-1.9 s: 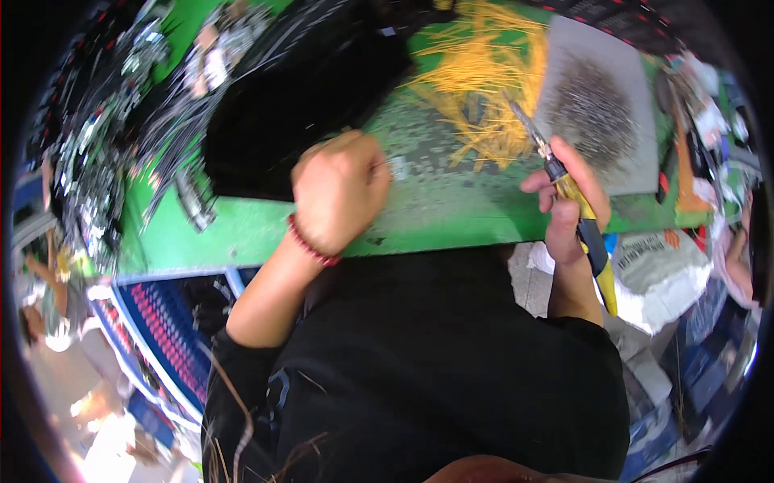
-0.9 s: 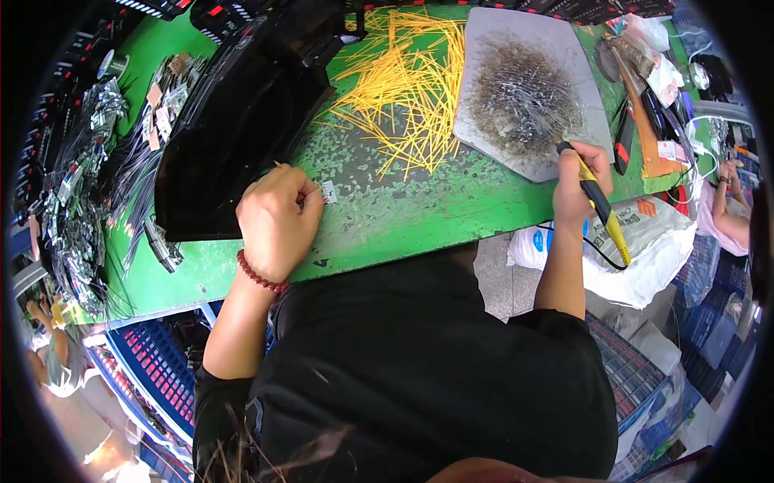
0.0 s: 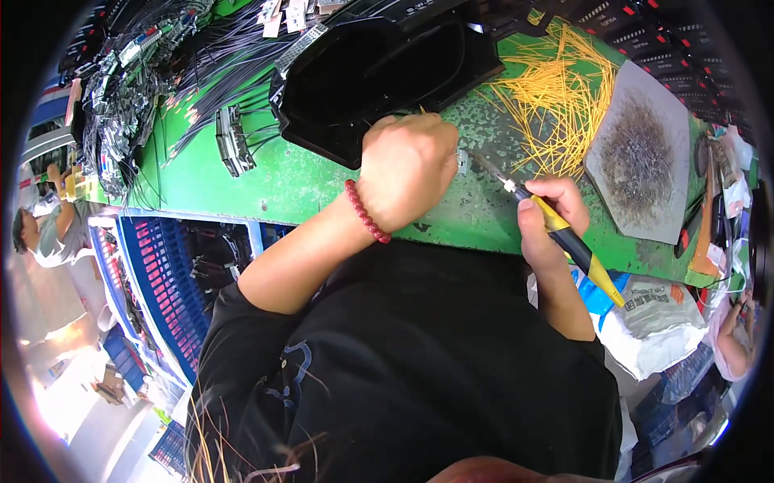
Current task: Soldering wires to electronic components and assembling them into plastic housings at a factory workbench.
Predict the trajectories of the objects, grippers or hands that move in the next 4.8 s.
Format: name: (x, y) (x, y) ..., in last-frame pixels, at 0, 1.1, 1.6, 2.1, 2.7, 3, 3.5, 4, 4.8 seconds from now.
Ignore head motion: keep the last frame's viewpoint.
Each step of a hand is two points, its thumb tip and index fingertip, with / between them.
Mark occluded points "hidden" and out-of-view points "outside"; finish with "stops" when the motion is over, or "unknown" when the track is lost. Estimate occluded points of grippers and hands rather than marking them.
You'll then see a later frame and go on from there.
yellow and black soldering iron: (556, 227) (547, 229) (547, 233) (548, 236) (544, 239) (543, 209) (510, 193) (502, 203) (506, 201)
small circuit board: (462, 161) (462, 161) (462, 161) (462, 161) (462, 161) (462, 161) (465, 159) (471, 154) (471, 144)
chrome grille piece with black leads: (233, 141) (233, 141) (233, 141) (233, 141) (233, 141) (233, 141) (233, 141) (240, 168) (243, 167)
right hand: (518, 200)/(528, 188) (514, 206)/(525, 193) (516, 210)/(526, 197) (517, 211)/(530, 200) (510, 214)/(523, 200) (513, 193)/(532, 158) (477, 164)/(487, 138) (480, 172)/(481, 155) (483, 167)/(484, 155)

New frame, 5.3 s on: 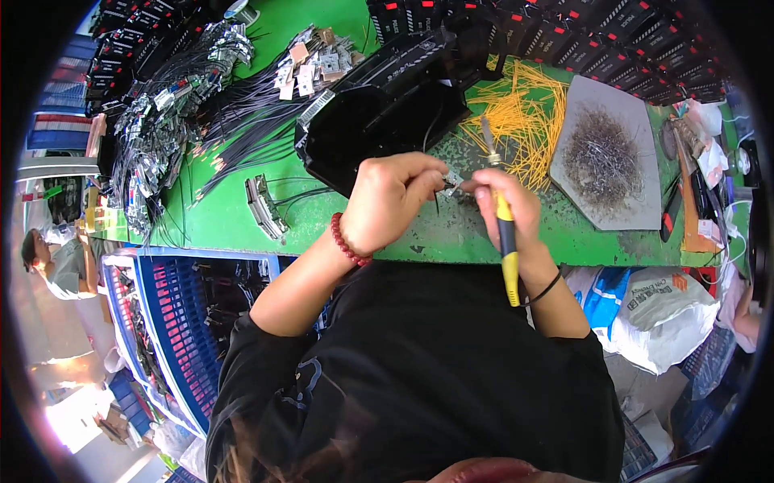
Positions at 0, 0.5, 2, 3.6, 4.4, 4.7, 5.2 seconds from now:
yellow and black soldering iron: (503, 214) (506, 223) (515, 208) (543, 232) (532, 244) stops
thin black wire: (435, 193) hidden (414, 141) (430, 148) (437, 149) (437, 149) hidden
left hand: (437, 177)/(441, 171) (449, 153)/(457, 139) (441, 188)/(439, 186) (438, 194)/(435, 190) stops
right hand: (469, 195)/(474, 175) (461, 209)/(478, 180) (471, 188)/(486, 161) (527, 222)/(516, 183) (501, 232)/(512, 221) stops

